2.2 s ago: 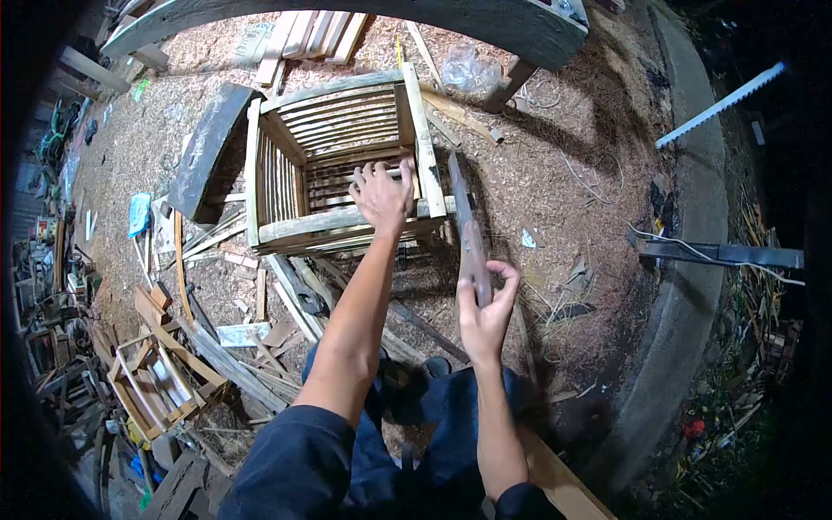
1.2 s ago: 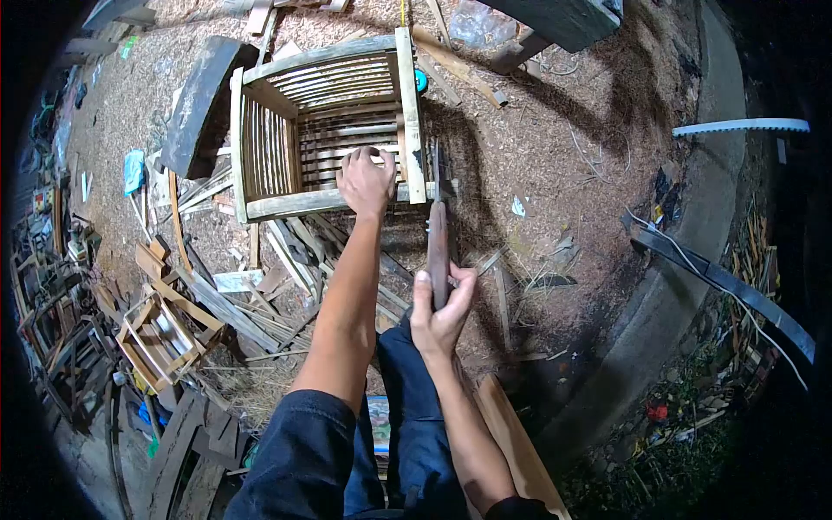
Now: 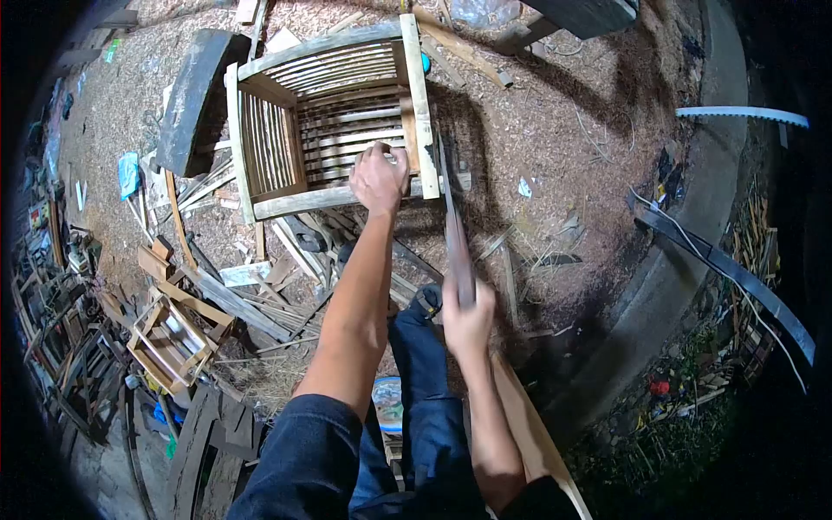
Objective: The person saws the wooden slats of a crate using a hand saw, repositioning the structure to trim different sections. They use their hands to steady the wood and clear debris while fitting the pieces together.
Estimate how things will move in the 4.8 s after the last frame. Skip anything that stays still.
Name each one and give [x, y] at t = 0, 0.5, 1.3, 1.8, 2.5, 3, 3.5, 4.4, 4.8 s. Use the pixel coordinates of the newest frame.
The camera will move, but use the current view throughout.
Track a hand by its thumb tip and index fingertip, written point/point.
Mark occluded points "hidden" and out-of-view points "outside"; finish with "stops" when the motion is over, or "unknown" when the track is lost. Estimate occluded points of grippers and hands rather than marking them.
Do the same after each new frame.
hand saw with wooden handle: [454, 224] [463, 233] [451, 169] [456, 225] [454, 214] [462, 226] [453, 175] [466, 233] [463, 256]
right hand: [448, 276]/[452, 295] [463, 294]/[464, 308] [445, 223]/[452, 241] [453, 288]/[456, 302] [446, 263]/[449, 282] [463, 283]/[461, 295] [451, 219]/[454, 242] [458, 302]/[459, 302] [457, 325]/[457, 330]

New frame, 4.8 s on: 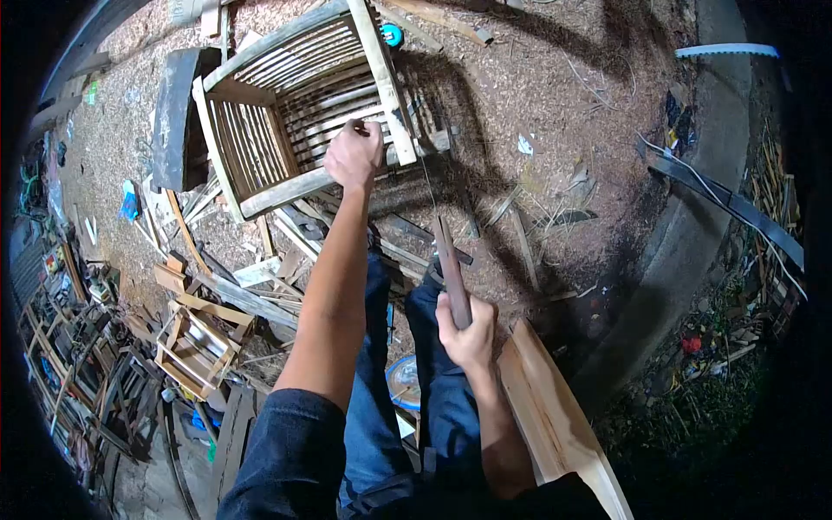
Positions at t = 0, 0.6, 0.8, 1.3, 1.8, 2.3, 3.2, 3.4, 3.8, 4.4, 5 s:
hand saw with wooden handle: [438, 224] [445, 209] [445, 207] [436, 215] [432, 190] [436, 179] [431, 206] [427, 199] [421, 185] [435, 223] [415, 177]
slatted wooden crate: [304, 112] [311, 125] [309, 123] [305, 126] [307, 124] [312, 121] [310, 153] stops
right hand: [439, 300]/[442, 305] [449, 273]/[454, 281] [452, 275]/[453, 278] [438, 284]/[441, 290] [432, 254]/[435, 255] [450, 245]/[445, 250] [431, 249]/[435, 250] [429, 246]/[432, 245] [426, 228]/[425, 238] [435, 271]/[439, 275] [413, 214]/[420, 222]

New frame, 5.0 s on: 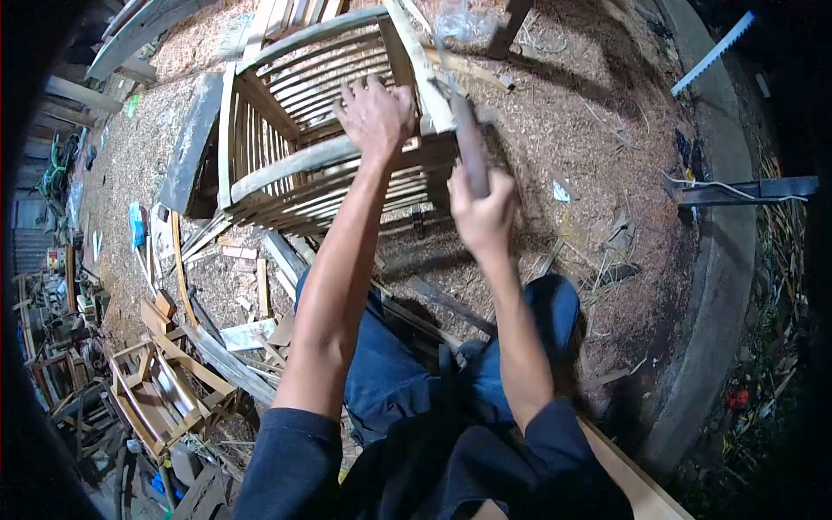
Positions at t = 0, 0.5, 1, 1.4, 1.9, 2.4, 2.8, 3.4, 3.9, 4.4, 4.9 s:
hand saw with wooden handle: [462, 120] [481, 165] [495, 205] [486, 183] [462, 120] [487, 209] [486, 202] [472, 130] [490, 213] [479, 156] [478, 159]
slatted wooden crate: [334, 122] [338, 119] [338, 118] [339, 122] [336, 122] [337, 121] [337, 117] [339, 121] [339, 119] [340, 114] [338, 83]
left hand: [397, 95]/[374, 91] [401, 92]/[374, 85] [402, 97]/[375, 88] [401, 96]/[375, 86] [398, 88]/[370, 73] [398, 98]/[373, 84] [401, 97]/[382, 92] [403, 93]/[379, 81] [402, 95]/[375, 77] [410, 98]/[379, 73] [401, 86]/[377, 68]
right hand: [460, 175]/[467, 197] [486, 239]/[492, 258] [493, 273]/[494, 273] [493, 250]/[495, 264] [459, 184]/[468, 203] [482, 285]/[489, 290] [480, 274]/[486, 287] [475, 196]/[484, 213] [492, 293]/[500, 289] [481, 234]/[486, 248] [478, 233]/[487, 254]

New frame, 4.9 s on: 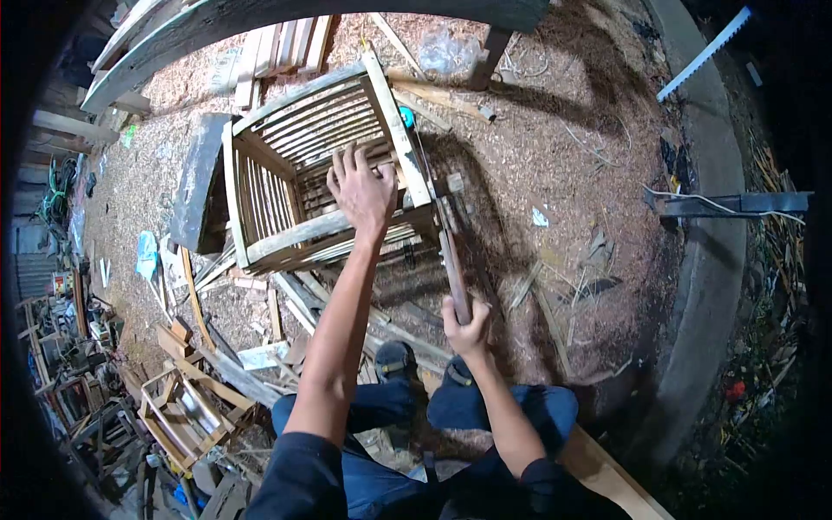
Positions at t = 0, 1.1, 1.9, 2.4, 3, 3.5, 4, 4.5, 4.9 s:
hand saw with wooden handle: [446, 237] [448, 247] [434, 216] [455, 277] [436, 195] [442, 236] [459, 270] [438, 214] [443, 231]
slatted wooden crate: [328, 166] [330, 188] [328, 192] [331, 194] stops
right hand: [446, 299]/[454, 311] [456, 305]/[466, 309] [438, 256]/[445, 271] [457, 331]/[460, 334] [433, 240]/[439, 252] [447, 289]/[450, 294] [463, 322]/[461, 324] [439, 264]/[444, 276] [447, 279]/[450, 289]

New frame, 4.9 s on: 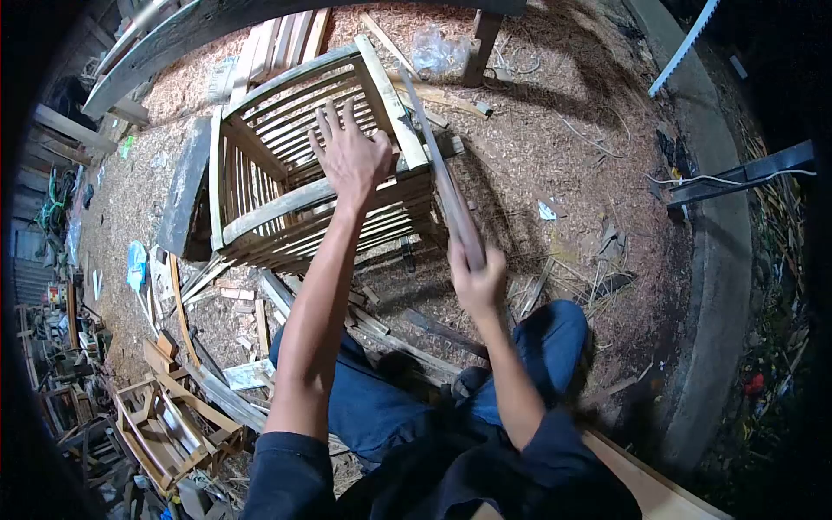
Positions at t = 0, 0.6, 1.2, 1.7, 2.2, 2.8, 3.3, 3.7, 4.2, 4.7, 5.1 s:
hand saw with wooden handle: [446, 182] [439, 173] [467, 236] [458, 213] [461, 206] [463, 205] [459, 193] [477, 231] [457, 179] [451, 202] [492, 235]
slatted wooden crate: [322, 156] [314, 158] [315, 164] [314, 166] [316, 164] [319, 165] [315, 157] [319, 164] [319, 171] [318, 169] [316, 181]
left hand: [375, 139]/[345, 105] [373, 139]/[341, 101] [374, 137]/[338, 99] [384, 128]/[362, 102] [376, 171]/[402, 117] [380, 183]/[411, 116] [380, 144]/[410, 117] [378, 147]/[408, 117] [395, 160]/[411, 118] [387, 172]/[408, 120] [368, 163]/[403, 141]
right hand: [454, 239]/[458, 256] [446, 237]/[453, 257] [482, 309]/[482, 316] [471, 284]/[477, 302] [469, 278]/[475, 295] [471, 276]/[476, 294] [473, 262]/[481, 283] [491, 301]/[498, 321] [469, 240]/[478, 259] [455, 264]/[463, 282] [490, 301]/[494, 313]

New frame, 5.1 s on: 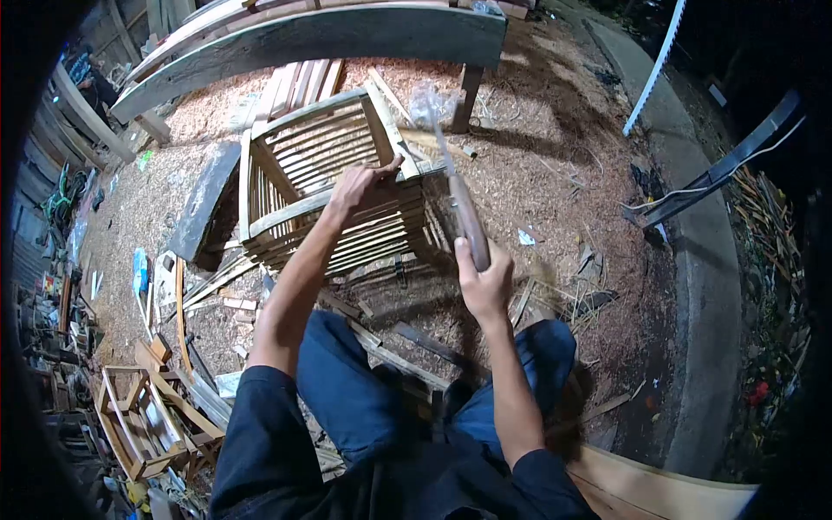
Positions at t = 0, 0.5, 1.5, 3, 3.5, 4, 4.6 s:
hand saw with wooden handle: [459, 192] [436, 228] [444, 211] [455, 228] [430, 161] [455, 227] [453, 206]
left hand: [374, 174]/[401, 155] [402, 190]/[407, 168] [420, 178]/[409, 155] [405, 177]/[391, 142] [403, 181]/[390, 146] [402, 174]/[391, 148] [396, 168]/[390, 170]
right hand: [460, 238]/[466, 257] [431, 282]/[439, 305] [445, 259]/[450, 280] [463, 270]/[460, 270] [432, 197]/[437, 213] [459, 270]/[460, 274] [457, 252]/[463, 270]

